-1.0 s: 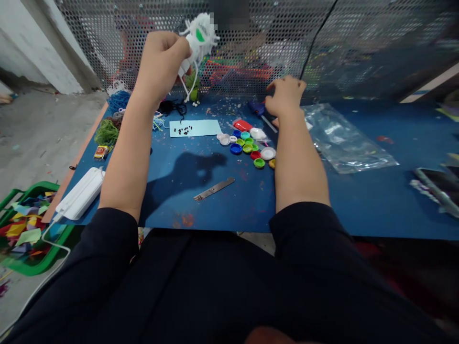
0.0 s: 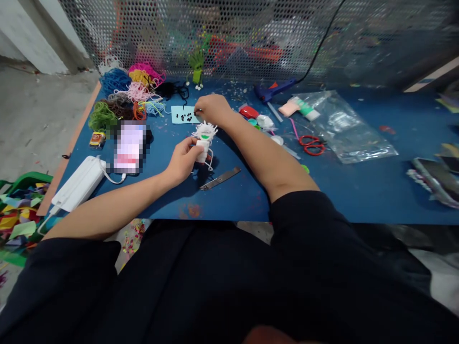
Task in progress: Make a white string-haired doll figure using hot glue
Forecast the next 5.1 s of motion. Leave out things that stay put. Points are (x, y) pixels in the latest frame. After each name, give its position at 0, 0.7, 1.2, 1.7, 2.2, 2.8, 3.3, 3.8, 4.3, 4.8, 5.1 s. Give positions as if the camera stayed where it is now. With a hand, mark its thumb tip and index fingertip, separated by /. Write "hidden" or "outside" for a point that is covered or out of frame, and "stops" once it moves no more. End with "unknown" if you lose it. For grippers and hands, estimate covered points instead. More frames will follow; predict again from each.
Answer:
white string-haired doll: (204, 143) (194, 134) (192, 128) (193, 129) (193, 128) (194, 128) (191, 126) (191, 128) (188, 128) (193, 131) (194, 129)
left hand: (203, 147)/(201, 148) (197, 139)/(194, 139) (194, 133)/(190, 131) (196, 133)/(191, 133) (196, 133)/(191, 134) (196, 133)/(191, 135) (194, 131)/(190, 133) (193, 130)/(188, 134) (192, 129)/(187, 134) (197, 136)/(191, 137) (198, 135)/(191, 135)

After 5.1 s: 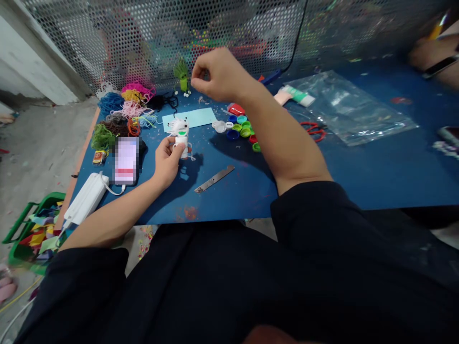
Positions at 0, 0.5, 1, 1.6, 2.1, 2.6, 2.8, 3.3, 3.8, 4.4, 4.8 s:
white string-haired doll: (181, 138) (178, 138) (178, 138) (179, 138) (179, 137) (182, 139) (191, 148) (195, 148) (195, 152) stops
small bag of white clay: (253, 119) (253, 119) (253, 119) (253, 119) (253, 119) (253, 119) (253, 119) (253, 119) (252, 117) (212, 168) (210, 172)
tiny black doll eye: (186, 123) hidden hidden (183, 124) (185, 126) (187, 127) (192, 130) (199, 143) (199, 148) stops
tiny black doll eye: (192, 83) (178, 118) (176, 124) (177, 124) (176, 125) (180, 128) (185, 131) (194, 143) (194, 149) stops
left hand: (185, 142)/(180, 143) (185, 142)/(178, 141) (184, 142)/(177, 141) (184, 143)/(178, 142) (185, 143)/(179, 141) (186, 145)/(184, 145) (192, 150)/(192, 152) (194, 158)/(187, 156) (192, 163)/(188, 152) (205, 182)/(195, 160) (213, 184)/(205, 168)
right hand: (189, 86)/(191, 87) (182, 119)/(182, 121) (182, 123)/(182, 127) (180, 119)/(181, 120) (179, 125)/(183, 123) (180, 107)/(188, 107) (209, 80)/(219, 81) (271, 108)/(274, 104) (250, 117)/(261, 104) (210, 158)/(219, 149) (222, 170)/(219, 180)

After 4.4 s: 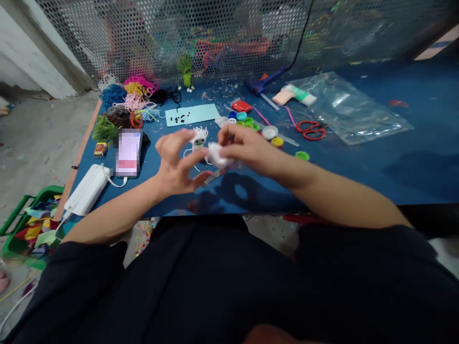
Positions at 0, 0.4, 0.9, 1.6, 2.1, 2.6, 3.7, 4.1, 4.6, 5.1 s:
small bag of white clay: (219, 156) (215, 162) (207, 173) (204, 175) (202, 171) (201, 170) (201, 169) (200, 172) (204, 174) (204, 173)
left hand: (209, 174)/(199, 152) (216, 176)/(208, 161) (218, 186)/(210, 175) (211, 183)/(197, 182) (211, 186)/(207, 158) (208, 182)/(206, 158) (207, 182)/(206, 159) (208, 185)/(208, 161) (212, 191)/(196, 185) (205, 188)/(196, 194)
right hand: (216, 149)/(224, 140) (227, 161)/(223, 172) (213, 177)/(221, 184) (204, 180)/(210, 186) (210, 164)/(216, 177) (211, 170)/(213, 176) (210, 166)/(213, 175) (209, 172)/(213, 175) (205, 183)/(210, 190) (206, 186)/(214, 190)

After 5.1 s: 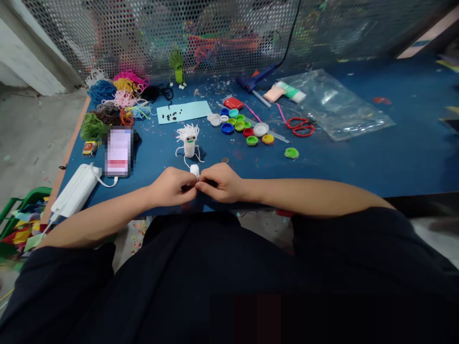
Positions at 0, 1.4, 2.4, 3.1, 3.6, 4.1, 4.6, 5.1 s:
small bag of white clay: (194, 172) (193, 169) (190, 179) (196, 187) (193, 178) (194, 178) (200, 185) (197, 187)
lump of white clay: hidden hidden hidden (226, 136) (198, 164) (215, 148) (206, 137) (206, 137)
small bit of white clay: hidden hidden hidden hidden hidden hidden (200, 160) (188, 155)
left hand: (196, 187)/(188, 193) (198, 180)/(198, 161) (192, 181)/(199, 159) (199, 195)/(200, 183) (200, 185)/(192, 181) (198, 185)/(192, 185) (207, 193)/(195, 163) (185, 157)/(190, 155)
right hand: (197, 185)/(205, 188) (201, 173)/(198, 169) (193, 183)/(193, 179) (227, 128)/(227, 142) (199, 183)/(199, 172) (207, 155)/(215, 148) (208, 160)/(203, 140) (206, 167)/(204, 138)

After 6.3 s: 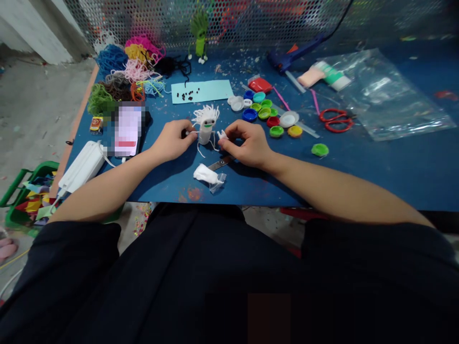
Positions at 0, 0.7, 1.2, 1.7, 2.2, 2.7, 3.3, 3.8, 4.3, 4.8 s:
lump of white clay: (222, 135) (219, 139) (218, 140) (218, 141) (217, 142) stops
small bit of white clay: hidden (188, 141) (185, 140) (184, 138) (184, 137) (185, 140) (183, 135) (185, 135) (186, 132) (188, 135)
left hand: (194, 136)/(193, 138) (189, 137)/(193, 138) (188, 139)/(189, 139) (185, 139)/(189, 136) (188, 137)/(188, 132) (188, 139)/(186, 134) (186, 138)/(185, 128) (187, 137)/(187, 127) (190, 141)/(191, 128) (192, 137)/(188, 129)
right hand: (217, 143)/(225, 141) (217, 146)/(223, 145) (217, 147)/(223, 146) (218, 147)/(222, 147) (217, 148)/(222, 148) (217, 150)/(221, 149) stops

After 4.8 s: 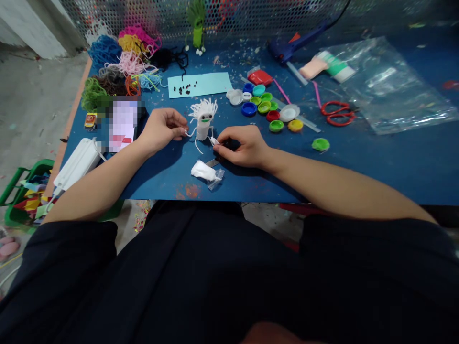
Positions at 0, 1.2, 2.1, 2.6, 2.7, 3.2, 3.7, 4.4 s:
lump of white clay: (214, 141) (214, 141) (214, 141) (214, 140) (215, 139) (223, 135) (216, 143) (206, 143)
left hand: (189, 133)/(185, 125) (187, 129)/(187, 127) (190, 128)/(193, 126) (193, 129)/(192, 129) (193, 128)/(193, 128) (189, 134)/(191, 126) (190, 128)/(186, 131) (209, 148)/(208, 143)
right hand: (214, 149)/(218, 148) (214, 148)/(218, 147) (214, 149)/(217, 148) (214, 148)/(217, 146) (214, 147)/(217, 145) (212, 148)/(226, 141) (214, 150)/(222, 149) (211, 156)/(207, 149)

